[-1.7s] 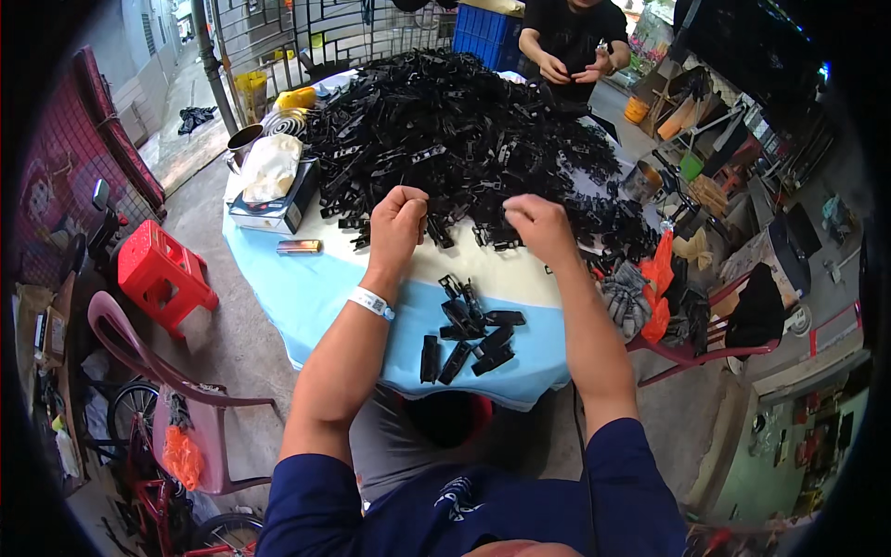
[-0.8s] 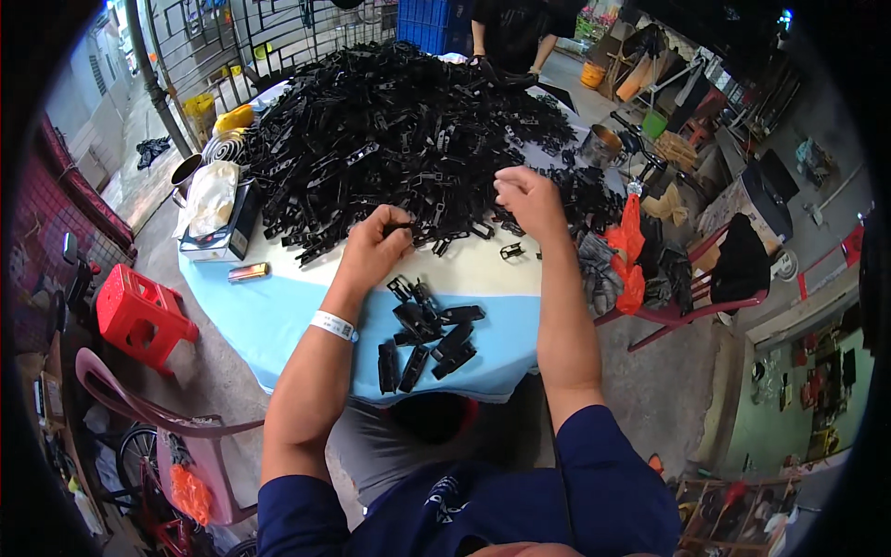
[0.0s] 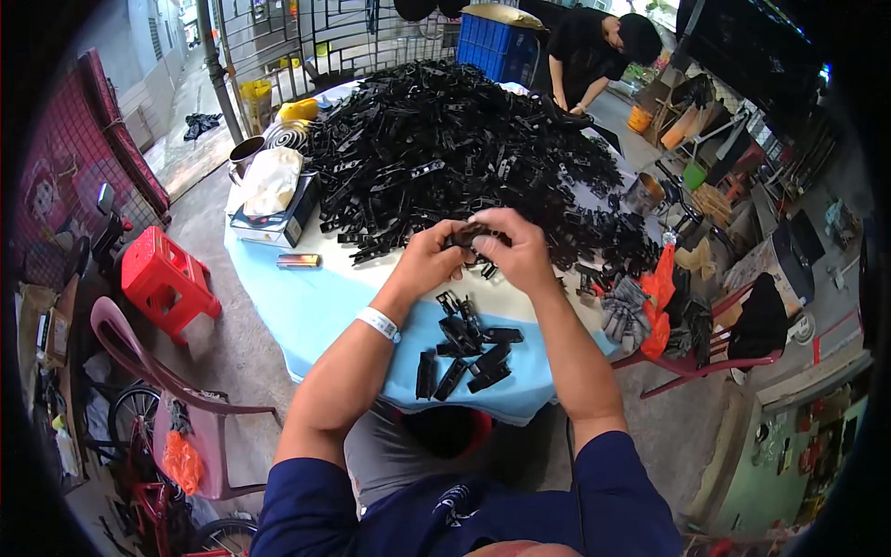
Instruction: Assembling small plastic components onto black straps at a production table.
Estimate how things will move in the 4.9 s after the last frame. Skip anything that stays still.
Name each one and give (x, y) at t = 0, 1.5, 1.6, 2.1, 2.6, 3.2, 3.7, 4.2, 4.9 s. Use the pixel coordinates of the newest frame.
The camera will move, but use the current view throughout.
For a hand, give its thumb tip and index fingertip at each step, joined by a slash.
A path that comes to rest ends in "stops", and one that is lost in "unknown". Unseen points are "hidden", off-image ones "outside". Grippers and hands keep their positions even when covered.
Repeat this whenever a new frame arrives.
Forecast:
black plastic strap piece: (459, 240) (463, 255) (468, 261) (462, 291) (456, 324) stops
black plastic strap piece: hidden hidden hidden hidden (373, 253) (428, 276) (437, 278) stops
small black plastic buckle: hidden hidden hidden hidden (438, 294) (461, 278) (458, 267) (445, 285) (455, 285)
black plastic clip frame: (480, 234) (477, 257) (481, 265) hidden hidden hidden hidden hidden hidden
left hand: (467, 251)/(471, 232) (462, 262)/(473, 244) (465, 272)/(477, 248) (418, 301)/(427, 273) (370, 261)/(369, 247) (436, 287)/(432, 258) (443, 294)/(444, 263) (429, 285)/(438, 280) (442, 294)/(446, 280)
right hand: (483, 237)/(484, 214) (485, 255)/(482, 242) (487, 262)/(480, 254) (482, 336)/(468, 312) (437, 300)/(442, 294) (467, 278)/(474, 273) (465, 270)/(468, 265) (491, 257)/(491, 248) (559, 252)/(564, 236)

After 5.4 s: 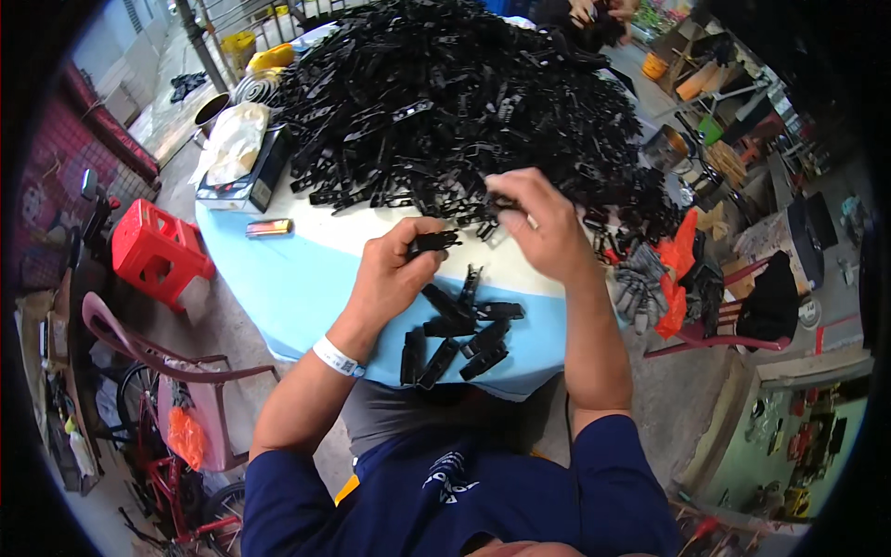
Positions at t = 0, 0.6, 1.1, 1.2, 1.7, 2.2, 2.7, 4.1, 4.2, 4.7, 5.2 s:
black plastic strap piece: (433, 242) (433, 255) (437, 254) (439, 254) (412, 298) stops
black plastic strap piece: hidden hidden hidden hidden hidden (414, 247) (407, 226) (423, 245) (427, 244) (421, 232) (428, 233)
black plastic clip frame: (501, 203) (448, 249) hidden hidden hidden hidden hidden hidden hidden hidden hidden
small black plastic buckle: hidden hidden hidden hidden (466, 218) (486, 230) (468, 216) (435, 247) (438, 245) (440, 225) hidden
black plastic clip frame: hidden hidden hidden hidden hidden hidden hidden hidden hidden (550, 171) (455, 223)
left hand: (440, 255)/(440, 232) (435, 266)/(444, 224) (432, 250)/(434, 206) (430, 253)/(434, 207) (402, 246)/(403, 218) (409, 257)/(417, 238) (403, 233)/(405, 215) (412, 243)/(425, 236) (413, 242)/(424, 240) (425, 246)/(426, 225) (433, 245)/(438, 222)
right hand: (513, 215)/(499, 184) (463, 260)/(451, 242) (459, 255)/(455, 229) (459, 254)/(454, 235) (483, 222)/(478, 213) (504, 225)/(493, 221) (489, 215)/(489, 206) (497, 199)/(500, 188) (548, 187)/(552, 175) (551, 183)/(557, 149) (467, 231)/(464, 205)

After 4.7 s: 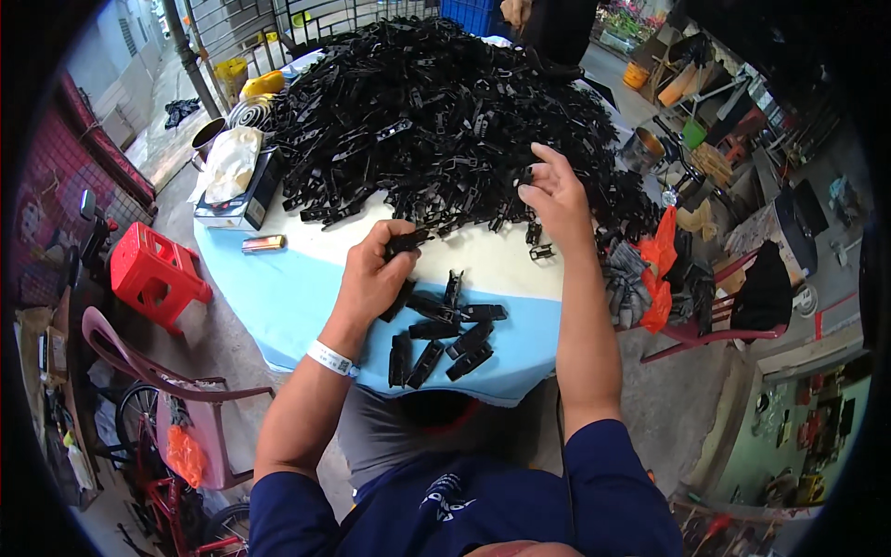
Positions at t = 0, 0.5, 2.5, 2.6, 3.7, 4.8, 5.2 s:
black plastic strap piece: (405, 242) (408, 244) (421, 289) stops
black plastic strap piece: hidden hidden (373, 232) (372, 232) (406, 250) (410, 238) (401, 237)
black plastic clip frame: (525, 178) (434, 231) hidden hidden hidden hidden hidden
left hand: (409, 255)/(409, 236) (417, 254)/(420, 232) (375, 242)/(370, 220) (376, 239)/(370, 224) (408, 258)/(416, 227) (417, 251)/(414, 223) (411, 247)/(404, 219)
right hand: (526, 190)/(530, 157) (446, 238)/(442, 213) (438, 249)/(428, 236) (440, 247)/(431, 233) (422, 240)/(424, 236) (436, 221)/(445, 209) (426, 227)/(436, 216)

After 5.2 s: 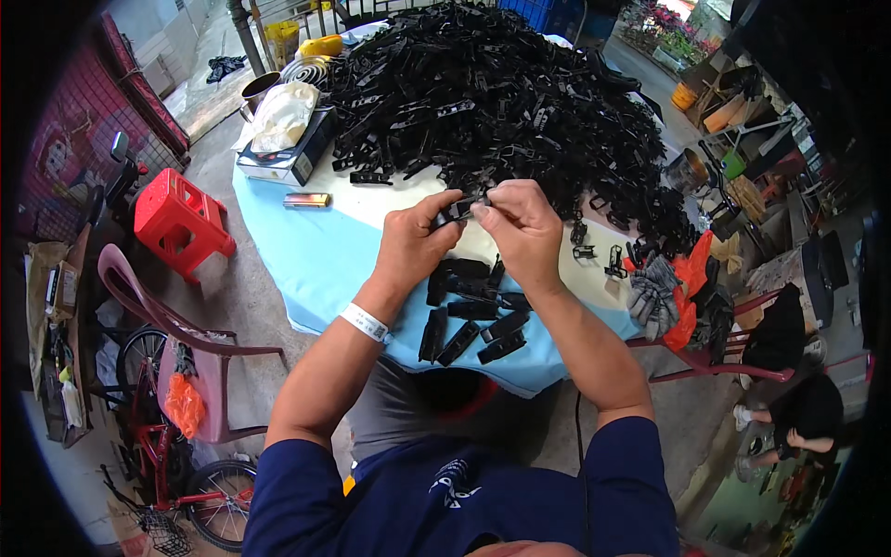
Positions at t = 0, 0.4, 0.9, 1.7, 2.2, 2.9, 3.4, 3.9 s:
black plastic strap piece: (454, 213) (458, 220) (463, 223) (474, 288) (439, 279) stops
small black plastic buckle: hidden hidden hidden (520, 228) (512, 220) (508, 204) (488, 204) hidden
left hand: (459, 225)/(456, 196) (459, 229)/(459, 200) (449, 236)/(459, 206) (470, 265)/(479, 262) (451, 202)/(465, 192) (448, 199)/(453, 186) (465, 184)/(481, 191) (475, 212)/(485, 189)
right hand: (479, 208)/(491, 199) (478, 220)/(485, 213) (482, 219)/(486, 202) (543, 191)/(544, 181) (520, 226)/(513, 217) (520, 205)/(517, 187) (498, 206)/(498, 197) (492, 197)/(494, 197)

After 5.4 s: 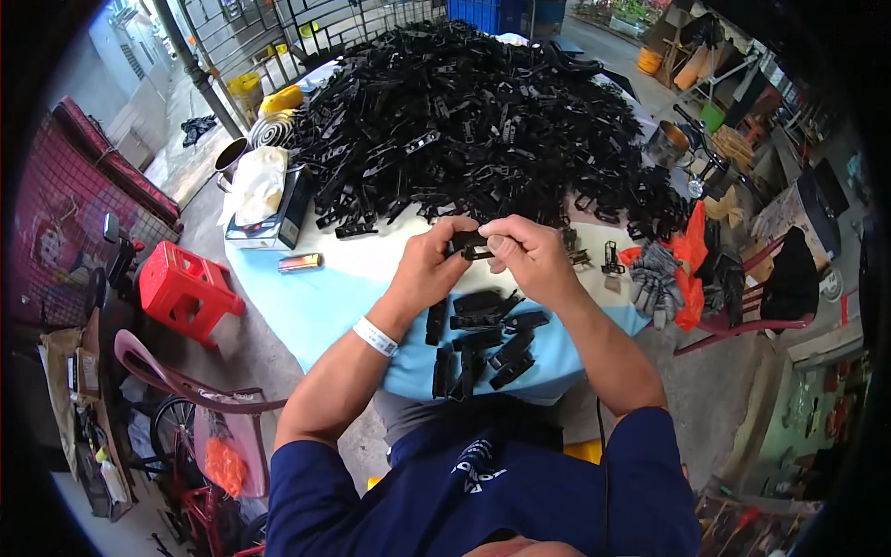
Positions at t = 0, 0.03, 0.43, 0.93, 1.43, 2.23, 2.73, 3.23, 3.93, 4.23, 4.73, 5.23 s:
black plastic strap piece: (466, 244) (467, 245) (472, 251) (476, 254) (429, 334) stops
black plastic strap piece: hidden hidden hidden hidden (459, 241) (449, 257) (454, 245) (467, 247) (464, 254) (461, 242) (466, 240) (467, 236)
small black plastic buckle: hidden hidden hidden hidden hidden (508, 284) (493, 249) (486, 238) (480, 256) (479, 237) hidden hidden
black plastic clip frame: hidden hidden hidden hidden hidden hidden hidden hidden (538, 200) (536, 192) (482, 233) hidden
left hand: (469, 254)/(471, 227) (469, 256)/(471, 229) (472, 262)/(477, 235) (468, 267)/(477, 248) (449, 251)/(459, 226) (447, 265)/(442, 252) (459, 253)/(463, 229) (473, 260)/(479, 230) (469, 260)/(470, 250) (467, 256)/(468, 237) (467, 253)/(468, 224) (461, 247)/(466, 217)
right hand: (492, 240)/(483, 231) (493, 239)/(485, 231) (491, 237)/(486, 236) (492, 252)/(487, 236) (540, 205)/(535, 199) (524, 263)/(521, 256) (502, 255)/(505, 246) (494, 249)/(497, 243) (543, 208)/(543, 186) (531, 198)/(532, 176) (493, 229)/(487, 230) (489, 233)/(485, 224)

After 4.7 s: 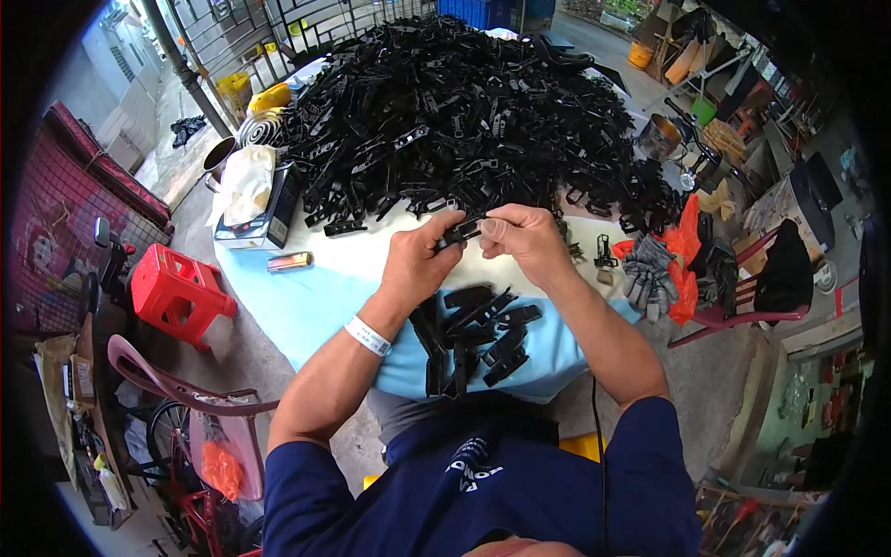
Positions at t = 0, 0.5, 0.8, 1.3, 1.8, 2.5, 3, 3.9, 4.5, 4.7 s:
black plastic strap piece: (457, 234) (457, 230) (469, 246) (457, 308) stops
black plastic strap piece: hidden hidden hidden hidden (426, 226) (416, 219) (411, 210) (444, 226) (436, 230) (430, 227)
small black plastic buckle: hidden hidden hidden hidden hidden (442, 243) (469, 214) (463, 224) (452, 233) (448, 230)
left hand: (458, 247)/(458, 217) (452, 241)/(456, 211) (448, 243)/(459, 211) (426, 234)/(440, 208) (408, 224)/(427, 204) (411, 234)/(413, 225) (413, 220)/(415, 204) (450, 240)/(459, 216) (438, 233)/(447, 229) (435, 228)/(444, 227)
right hand: (484, 222)/(478, 224) (480, 227)/(476, 218) (488, 238)/(478, 224) (504, 214)/(496, 210) (488, 251)/(481, 241) (455, 255)/(453, 247) (489, 216)/(487, 206) (481, 231)/(474, 221) (506, 204)/(508, 185) (590, 184)/(595, 161)

